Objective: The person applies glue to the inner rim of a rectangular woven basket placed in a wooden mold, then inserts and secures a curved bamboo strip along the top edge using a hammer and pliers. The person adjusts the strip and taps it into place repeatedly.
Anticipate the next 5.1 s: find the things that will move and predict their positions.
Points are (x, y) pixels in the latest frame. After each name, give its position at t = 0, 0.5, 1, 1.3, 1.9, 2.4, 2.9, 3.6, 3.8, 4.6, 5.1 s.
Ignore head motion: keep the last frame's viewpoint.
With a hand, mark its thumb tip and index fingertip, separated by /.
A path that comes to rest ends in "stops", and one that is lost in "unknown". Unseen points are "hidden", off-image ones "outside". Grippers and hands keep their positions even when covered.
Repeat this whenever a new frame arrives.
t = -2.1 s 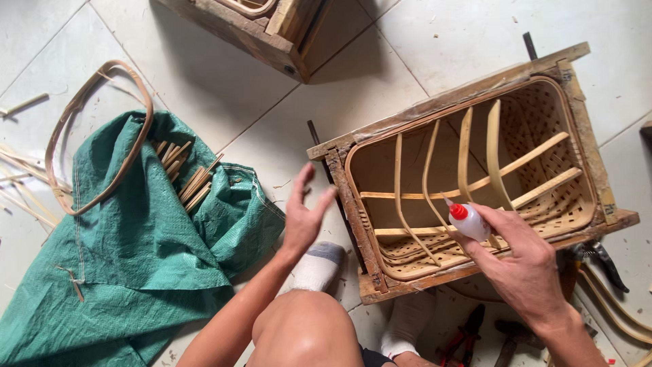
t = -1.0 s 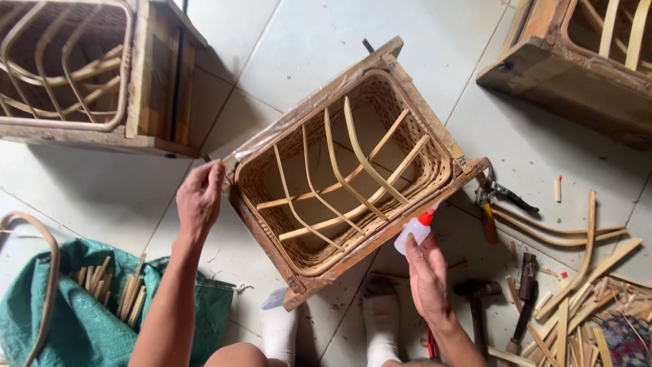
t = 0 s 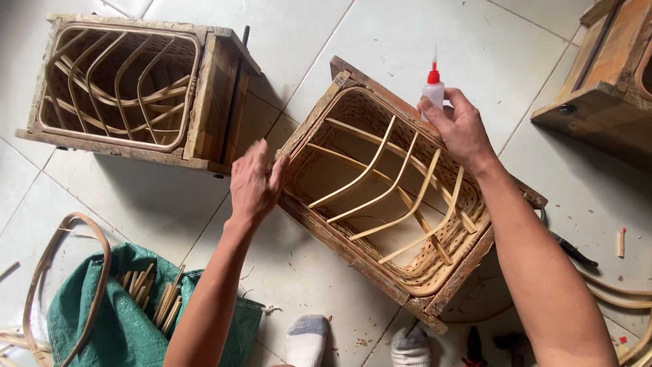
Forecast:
glue bottle with red cap: (432, 96) (397, 162) (382, 167) (377, 166) (408, 165) (413, 172) (437, 174) (486, 176) (480, 177) (535, 177) (553, 215)
wooden mold with woven basket: (385, 192) (399, 216) (392, 221) (395, 221) (391, 224) (390, 226) (394, 229) (398, 232) stops
left hand: (287, 154)/(265, 137) (292, 265)/(294, 266) (299, 276)/(290, 263) (304, 278)/(295, 264) (302, 279)/(294, 264) (299, 279)/(292, 263) (299, 279)/(293, 262) (299, 279)/(294, 266) (298, 279)/(295, 266) (302, 278)/(299, 270) (303, 277)/(299, 269)
right hand: (424, 98)/(426, 95) (394, 179)/(398, 155) (389, 183)/(385, 157) (383, 181)/(380, 155) (411, 183)/(410, 155) (418, 186)/(418, 161) (442, 190)/(443, 163) (487, 192)/(492, 166) (481, 187)/(485, 165) (533, 188)/(544, 169) (545, 223)/(556, 214)

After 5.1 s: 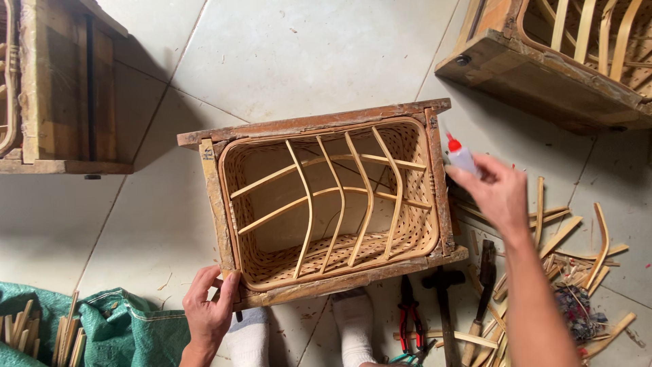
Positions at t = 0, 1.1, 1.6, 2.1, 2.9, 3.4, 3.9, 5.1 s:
glue bottle with red cap: (461, 160) (452, 210) (453, 219) (457, 232) (452, 253) (444, 245) (240, 216) (211, 175)
wooden mold with woven basket: (328, 202) (330, 201) (328, 203) (327, 202) (322, 200) (347, 197) (327, 199) (319, 202)
left hand: (233, 274)/(228, 266) (236, 274)/(231, 269) (237, 275)/(232, 270) (235, 275)/(231, 270) (233, 274)/(228, 269) (231, 265)/(233, 252) (223, 268)/(218, 247) (220, 267)/(216, 248)
right hand: (456, 170)/(465, 159) (453, 207)/(447, 214) (454, 215)/(448, 221) (458, 231)/(451, 235) (453, 252)/(449, 260) (439, 261)/(447, 233) (259, 202)/(226, 202) (227, 157)/(197, 161)

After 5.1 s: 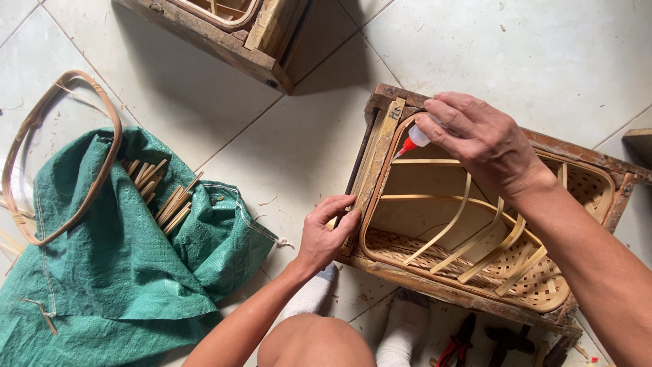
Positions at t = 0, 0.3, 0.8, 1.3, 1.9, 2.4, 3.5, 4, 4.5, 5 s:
glue bottle with red cap: (421, 135) (425, 116) (514, 162) (514, 155) (547, 170) (557, 176) (622, 198) (629, 203) (525, 164) (538, 158)
wooden mold with woven basket: (487, 209) (485, 210) (485, 212) (481, 212) (479, 213) (477, 213) (463, 214) (462, 213) (482, 208) (479, 205)
left hand: (355, 214)/(355, 197) (354, 213)/(355, 196) (350, 207)/(353, 194) (350, 207)/(354, 194) (349, 206)/(353, 193) (346, 205)/(352, 193) (339, 202)/(344, 190) stops
right hand: (445, 127)/(421, 116) (441, 109)/(428, 99) (511, 180)/(531, 151) (515, 173)/(529, 143) (542, 190)/(562, 160) (555, 195)/(572, 168) (617, 211)/(638, 195) (631, 213)/(646, 202) (522, 182)/(541, 155) (533, 176)/(554, 151)

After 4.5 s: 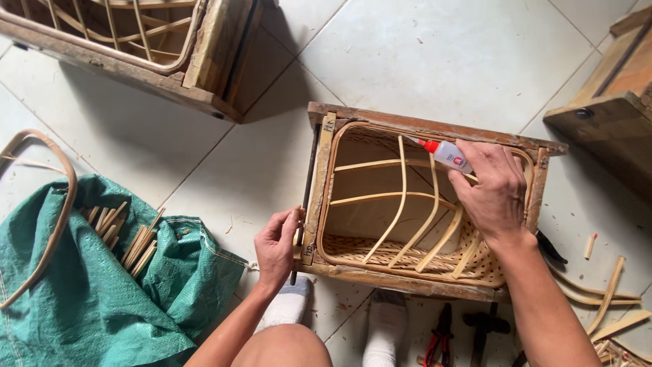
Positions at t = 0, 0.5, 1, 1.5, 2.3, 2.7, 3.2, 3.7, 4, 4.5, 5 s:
glue bottle with red cap: (449, 155) (461, 148) (456, 150) (438, 148) (474, 305) (475, 300) (497, 301) (523, 302) (518, 292) (527, 279) (524, 257)
wooden mold with woven basket: (424, 202) (419, 200) (419, 201) (421, 197) (429, 208) (427, 206) (419, 204) (413, 200) (409, 201) (418, 203) (419, 203)
left hand: (294, 218)/(300, 208) (294, 220)/(300, 209) (295, 220)/(300, 211) (294, 219)/(299, 211) (302, 230)/(305, 225) (305, 229)/(307, 223) (307, 227)/(308, 221) (306, 221)/(305, 211) stops
right hand: (452, 172)/(459, 145) (462, 164)/(472, 139) (458, 164)/(465, 140) (439, 163)/(446, 140) (478, 321)/(484, 296) (486, 316)/(488, 293) (505, 318)/(511, 295) (517, 311)/(517, 303) (521, 293)/(510, 295) (527, 282)/(518, 281) (525, 257)/(518, 262)

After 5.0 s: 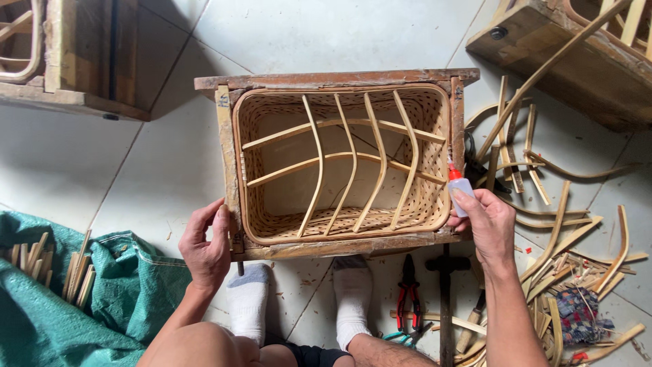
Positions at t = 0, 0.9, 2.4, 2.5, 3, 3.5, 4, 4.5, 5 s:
glue bottle with red cap: (461, 194) (465, 176) (399, 96) (387, 95) (355, 155) (223, 189) (212, 181) (212, 158) (214, 141)
wooden mold with woven basket: (341, 163) (347, 164) (352, 163) (353, 162) (367, 152) (363, 146) (364, 150) (361, 155) (361, 160)
right hand: (460, 194)/(458, 200) (466, 174)/(461, 173) (413, 113)/(417, 88) (402, 114)/(406, 89) (373, 164)/(371, 138) (268, 164)/(235, 163) (257, 160)/(226, 157) (257, 138)/(225, 135) (250, 118)/(222, 116)

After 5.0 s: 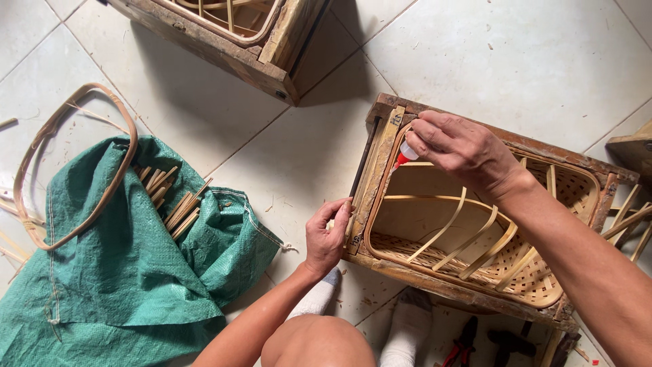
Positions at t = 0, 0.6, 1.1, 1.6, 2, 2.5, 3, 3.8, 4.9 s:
glue bottle with red cap: (411, 150) outside (621, 339) outside stops
wooden mold with woven basket: (479, 212) (446, 215) (455, 225) (459, 216) (460, 259) (548, 175) (483, 203) (471, 163) (446, 164)
left hand: (346, 207)/(351, 200) (346, 167)/(349, 168) (385, 97)/(378, 127) (382, 92)/(383, 115) (402, 131)/(402, 141) (433, 25)/(456, 5) (344, 40)/(368, 67) (423, 217)/(390, 168) (437, 287)/(446, 261)
right hand: (429, 141)/(410, 130) outside (610, 326)/(630, 336) (645, 344)/outside outside/(631, 233) outside (604, 295)/(603, 295) (460, 308)/(452, 307) outside

